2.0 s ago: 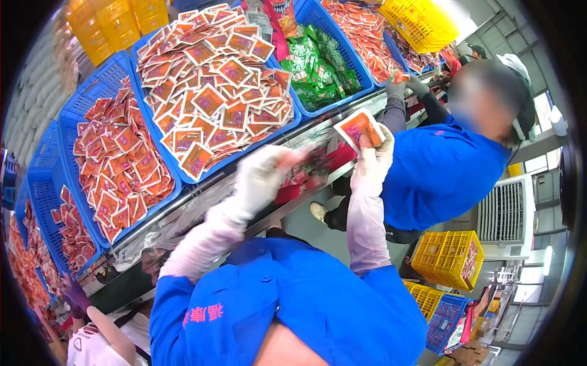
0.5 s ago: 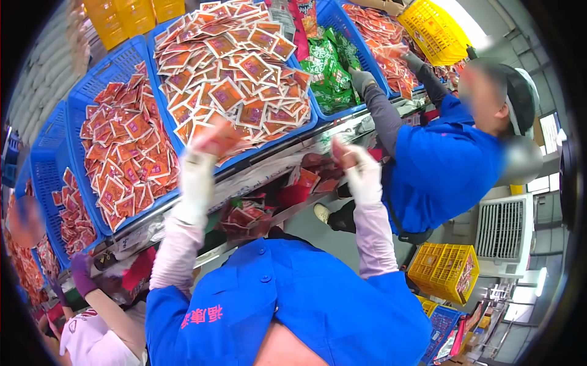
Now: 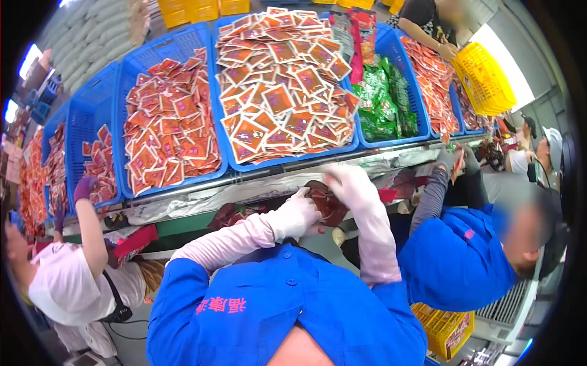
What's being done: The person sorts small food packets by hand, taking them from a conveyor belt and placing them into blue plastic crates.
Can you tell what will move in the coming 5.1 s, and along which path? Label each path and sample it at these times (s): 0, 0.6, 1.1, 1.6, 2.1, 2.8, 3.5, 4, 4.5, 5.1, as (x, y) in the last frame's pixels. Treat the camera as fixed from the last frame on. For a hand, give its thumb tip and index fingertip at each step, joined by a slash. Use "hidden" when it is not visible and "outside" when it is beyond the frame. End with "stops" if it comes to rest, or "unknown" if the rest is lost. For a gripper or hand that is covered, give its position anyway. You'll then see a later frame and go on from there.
orange packet with white border: hidden (306, 150) (355, 193) hidden hidden hidden hidden hidden hidden hidden
orange packet with white border: hidden hidden hidden hidden hidden (345, 187) (266, 154) (266, 163) (255, 178) (262, 189)
red-orange packet: hidden hidden hidden hidden hidden hidden hidden (167, 192) (169, 195) (181, 193)
left hand: (318, 230)/(314, 218) (203, 154)/(199, 146) (270, 130)/(277, 121) (326, 220)/(321, 216) (222, 171)/(217, 167) (155, 92)/(140, 89) (188, 139)/(192, 126) (161, 193)/(153, 177) (161, 170)/(158, 163) (185, 205)/(172, 199)
right hand: (324, 180)/(324, 170) (307, 150)/(304, 147) (346, 208)/(357, 201) (332, 234)/(332, 229) (250, 139)/(253, 120) (344, 187)/(347, 182) (266, 158)/(267, 147) (267, 164)/(268, 156) (256, 180)/(255, 171) (260, 192)/(260, 183)

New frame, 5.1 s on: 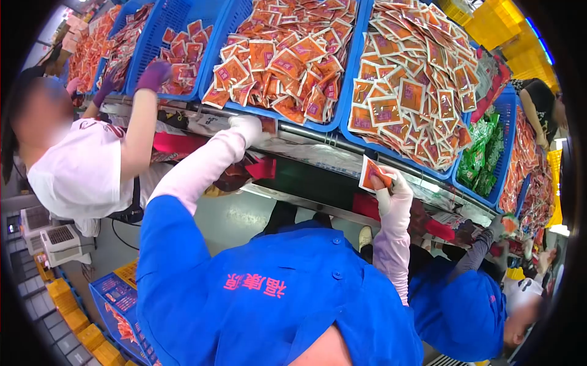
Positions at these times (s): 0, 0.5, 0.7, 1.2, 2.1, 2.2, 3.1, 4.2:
orange packet with white border: (376, 176) (464, 208) (432, 205) hidden hidden hidden hidden hidden
red-orange packet: (266, 124) (315, 148) (390, 215) (339, 185) hidden hidden hidden hidden
orange packet with white border: hidden hidden hidden (391, 110) (470, 202) (433, 205) hidden hidden
left hand: (266, 138)/(252, 125) (302, 156)/(308, 148) (369, 219)/(376, 206) (340, 185)/(338, 176) (410, 230)/(417, 225) (380, 230)/(386, 217) (309, 89)/(307, 85) (305, 120)/(300, 106)
right hand: (373, 177)/(376, 169) (464, 210)/(469, 201) (427, 209)/(433, 198) (332, 187)/(334, 188) (470, 206)/(470, 193) (432, 206)/(428, 199) (405, 121)/(404, 116) (389, 165)/(390, 165)

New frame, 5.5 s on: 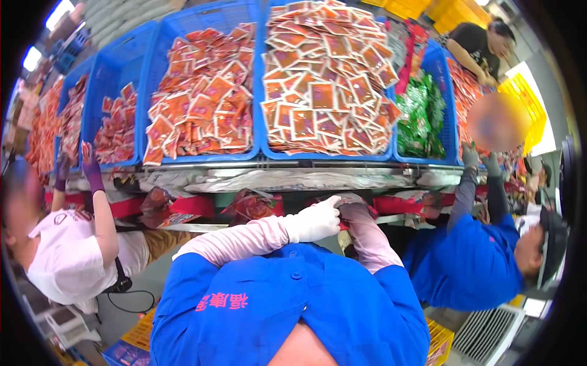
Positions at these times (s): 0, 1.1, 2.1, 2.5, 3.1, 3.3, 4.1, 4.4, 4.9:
red-orange packet: hidden hidden (224, 111) (242, 124) hidden hidden hidden hidden hidden
orange packet with white border: hidden hidden hidden hidden hidden hidden (309, 122) (321, 143) (350, 131)
left hand: (329, 227)/(328, 227) (339, 190)/(346, 176) (230, 133)/(230, 119) (235, 130)/(237, 128) (367, 221)/(364, 218) (346, 235)/(343, 234) (226, 129)/(226, 127) (313, 170)/(314, 159) (308, 112)/(312, 95)
right hand: (332, 210)/(335, 201) (343, 175)/(342, 161) (300, 145)/(301, 141) (297, 122)/(295, 119) (377, 216)/(378, 211) (350, 205)/(352, 201) (302, 122)/(305, 120) (312, 150)/(313, 139) (348, 133)/(354, 126)

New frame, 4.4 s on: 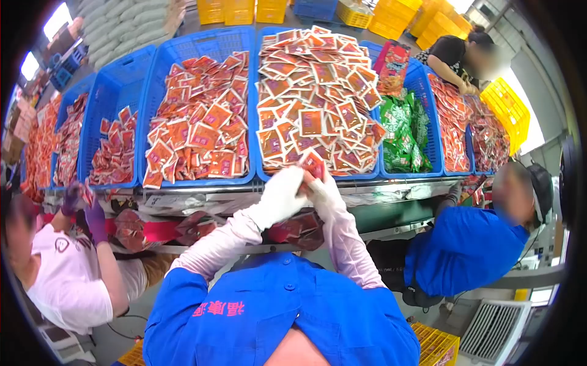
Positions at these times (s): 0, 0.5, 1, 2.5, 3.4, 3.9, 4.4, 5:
orange packet with white border: (313, 165) (339, 153) (336, 154) hidden (416, 213) hidden hidden hidden
left hand: (307, 190)/(307, 180) (300, 137)/(303, 121) (292, 75)/(297, 64) (304, 151)/(313, 127) (379, 235)/(391, 226) (321, 250)/(318, 250) (231, 169)/(228, 155) (219, 156)/(222, 150)
right hand: (305, 172)/(305, 161) (337, 155)/(343, 148) (332, 159)/(341, 146) (323, 158)/(333, 147) (412, 218)/(416, 212) (330, 221)/(330, 219) (298, 118)/(295, 119) (315, 125)/(312, 119)

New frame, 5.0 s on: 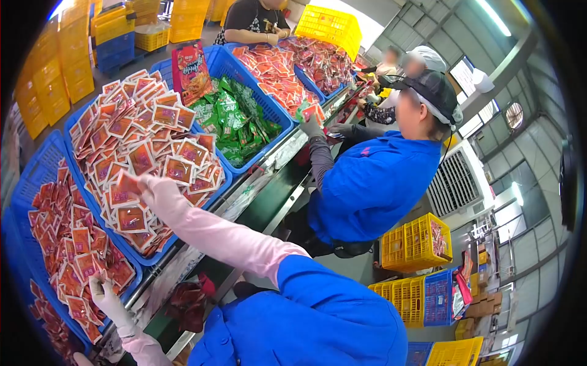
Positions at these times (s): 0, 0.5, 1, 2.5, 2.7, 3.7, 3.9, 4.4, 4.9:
orange packet with white border: (126, 188) (211, 225) (225, 252) (293, 185) (268, 218) hidden hidden hidden hidden
red-orange packet: (99, 277) (206, 248) hidden (291, 194) hidden hidden hidden hidden hidden
orange packet with white border: hidden hidden hidden hidden hidden hidden (153, 197) (187, 233) (259, 236)
red-orange packet: hidden hidden hidden hidden hidden hidden (79, 266) (194, 248) (260, 244)
left hand: (106, 277)/(104, 270) (211, 258)/(206, 236) (190, 245)/(180, 218) (276, 213)/(274, 207) (263, 225)/(262, 226) (101, 269)/(90, 263) (94, 269)/(86, 264) (197, 258)/(190, 245) (260, 251)/(258, 238)
right hand: (142, 193)/(136, 189) (214, 234)/(206, 224) (233, 253)/(230, 253) (291, 193)/(289, 184) (269, 218)/(267, 218) (145, 206)/(144, 192) (148, 192)/(150, 187) (188, 246)/(178, 227) (259, 237)/(255, 231)

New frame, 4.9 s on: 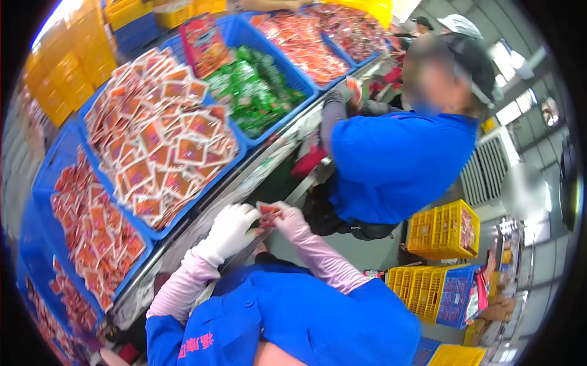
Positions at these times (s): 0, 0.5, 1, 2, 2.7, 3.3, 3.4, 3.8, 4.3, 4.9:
orange packet with white border: (269, 212) (305, 206) (300, 163) hidden hidden hidden hidden hidden hidden hidden
red-orange packet: (266, 222) (302, 213) (299, 169) hidden hidden hidden hidden hidden hidden hidden
orange packet with white border: hidden hidden hidden hidden (134, 179) (176, 245) (186, 246) (268, 184) hidden hidden
left hand: (261, 232)/(260, 218) (293, 201)/(296, 183) (294, 180)/(296, 177) (203, 284)/(201, 280) (106, 243)/(101, 241) (196, 274)/(187, 263) (207, 277)/(198, 265) (212, 257)/(209, 249) (231, 256)/(229, 251) (122, 238)/(115, 237)
right hand: (269, 214)/(265, 208) (304, 210)/(305, 200) (311, 168)/(307, 159) (176, 228)/(172, 225) (133, 183)/(132, 177) (177, 250)/(176, 244) (186, 251)/(185, 245) (269, 183)/(269, 168) (235, 242)/(233, 240) (157, 221)/(150, 207)

